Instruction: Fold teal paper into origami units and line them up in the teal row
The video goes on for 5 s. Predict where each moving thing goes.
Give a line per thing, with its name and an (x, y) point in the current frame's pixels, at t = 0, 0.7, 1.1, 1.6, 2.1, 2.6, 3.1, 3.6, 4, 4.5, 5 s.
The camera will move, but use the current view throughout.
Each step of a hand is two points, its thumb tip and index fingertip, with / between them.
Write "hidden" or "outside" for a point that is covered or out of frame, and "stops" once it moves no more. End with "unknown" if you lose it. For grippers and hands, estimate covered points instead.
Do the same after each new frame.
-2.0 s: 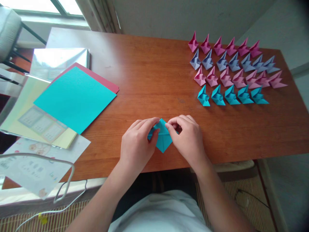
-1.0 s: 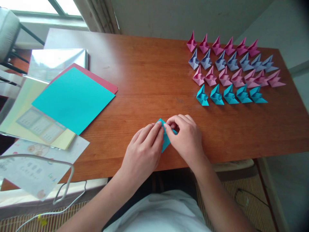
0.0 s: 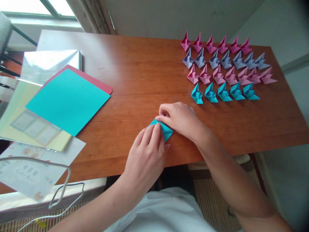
folded teal origami paper: (162, 131) (157, 129) (157, 130) (156, 129) (158, 134) (157, 134) (158, 133) (159, 134) (159, 134) (160, 133) (158, 139)
left hand: (166, 143)/(163, 130) (181, 162)/(165, 132) (181, 167)/(172, 132) (183, 167)/(166, 133) (160, 162)/(152, 134) (141, 155)/(138, 133) (156, 157)/(158, 141) (157, 155)/(158, 139) (157, 154)/(159, 138) (157, 152)/(156, 129) (148, 137)/(149, 130)
right hand: (158, 117)/(163, 118) (158, 117)/(162, 119) (159, 117)/(163, 120) (177, 141)/(167, 133) (181, 141)/(169, 132) (179, 140)/(168, 132) (176, 133)/(170, 127) (168, 132)/(173, 136) (170, 133)/(172, 139) (166, 149)/(163, 137) (179, 139)/(173, 130)

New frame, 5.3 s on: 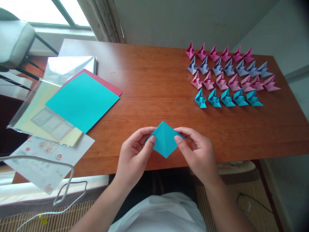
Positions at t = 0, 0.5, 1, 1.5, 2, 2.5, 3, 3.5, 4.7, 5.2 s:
folded teal origami paper: (165, 139) (165, 142) (164, 142) (165, 142) (164, 142) (164, 144) (163, 146) (162, 147) stops
left hand: (158, 138)/(158, 132) (161, 140)/(162, 136) (159, 140)/(161, 136) (160, 139)/(161, 136) (160, 139)/(161, 137) (160, 137)/(160, 133) (160, 135)/(159, 139) (160, 135)/(159, 140) stops
right hand: (176, 138)/(173, 132) (176, 140)/(172, 137) (174, 139)/(170, 136) (176, 138)/(172, 135) (176, 138)/(172, 136) (175, 141)/(170, 140) (174, 142)/(169, 141) (173, 143)/(168, 142) stops

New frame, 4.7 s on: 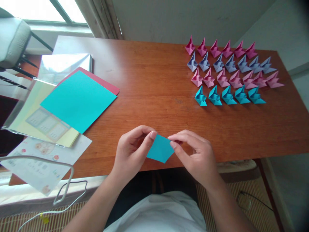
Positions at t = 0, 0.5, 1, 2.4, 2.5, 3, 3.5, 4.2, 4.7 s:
folded teal origami paper: (160, 148) (160, 150) (160, 149) (160, 147) (160, 147) (165, 132) stops
left hand: (157, 133)/(156, 141) (155, 133)/(155, 140) (157, 135)/(156, 143) (160, 136)/(156, 138) (160, 135)/(157, 137) (155, 141)/(166, 132) (157, 139)/(163, 132) (159, 138)/(166, 131) (160, 139)/(166, 135)
right hand: (172, 143)/(168, 143) (171, 144)/(167, 144) (171, 145)/(167, 145) (171, 143)/(166, 143) (171, 142)/(166, 140) (175, 127)/(171, 127) (183, 127)/(176, 125) (181, 138)/(172, 133) (179, 141)/(173, 136)

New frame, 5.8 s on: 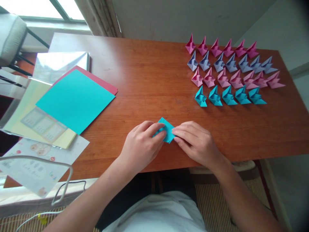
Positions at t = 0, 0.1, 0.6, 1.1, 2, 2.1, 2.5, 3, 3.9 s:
left hand: (164, 136)/(166, 134) (164, 137)/(165, 135) (163, 138)/(166, 135) (164, 136)/(165, 137) (166, 131)/(165, 132) (165, 131)/(165, 130) (166, 131)/(165, 132) (154, 132)/(155, 133) (161, 127)/(164, 121)
right hand: (176, 139)/(171, 136) (178, 142)/(174, 138) (177, 139)/(171, 134) (178, 133)/(175, 136) (177, 132)/(175, 134) (177, 132)/(175, 133) (173, 133)/(170, 134) (171, 130)/(169, 132) (172, 127)/(170, 129)

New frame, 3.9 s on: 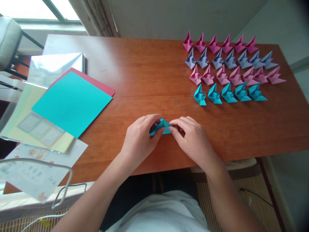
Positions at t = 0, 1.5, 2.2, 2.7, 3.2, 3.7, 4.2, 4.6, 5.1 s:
left hand: (160, 128)/(162, 121) (164, 142)/(166, 129) (168, 145)/(166, 130) (169, 146)/(166, 129) (173, 151)/(166, 128) (174, 153)/(166, 128) (177, 156)/(172, 133) (179, 155)/(171, 131) (183, 158)/(171, 132)
right hand: (171, 127)/(169, 130) (167, 123)/(170, 129) (168, 122)/(169, 124) (164, 116)/(162, 120) stops

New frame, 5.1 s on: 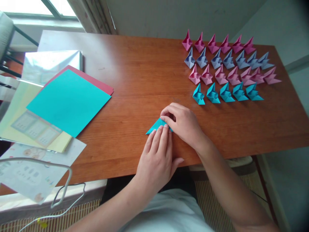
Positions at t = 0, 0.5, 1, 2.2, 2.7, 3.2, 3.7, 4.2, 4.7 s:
folded teal origami paper: (158, 126) (161, 127) (161, 128) (161, 126) (161, 125) (163, 124) (165, 125) (163, 125) (165, 123)
left hand: (182, 157)/(170, 131) (149, 133)/(148, 131) (150, 128)/(148, 131) (186, 163)/(170, 129) (181, 169)/(174, 129) (179, 172)/(172, 131) (174, 173)/(166, 133) (153, 162)/(149, 131) (161, 141)/(165, 129)
right hand: (163, 116)/(163, 119) (162, 115)/(163, 120) (162, 116)/(163, 120) (163, 116)/(163, 118) (163, 116)/(163, 118) (184, 138)/(174, 129) (183, 140)/(174, 131) (184, 139)/(174, 132) (177, 130)/(176, 127)

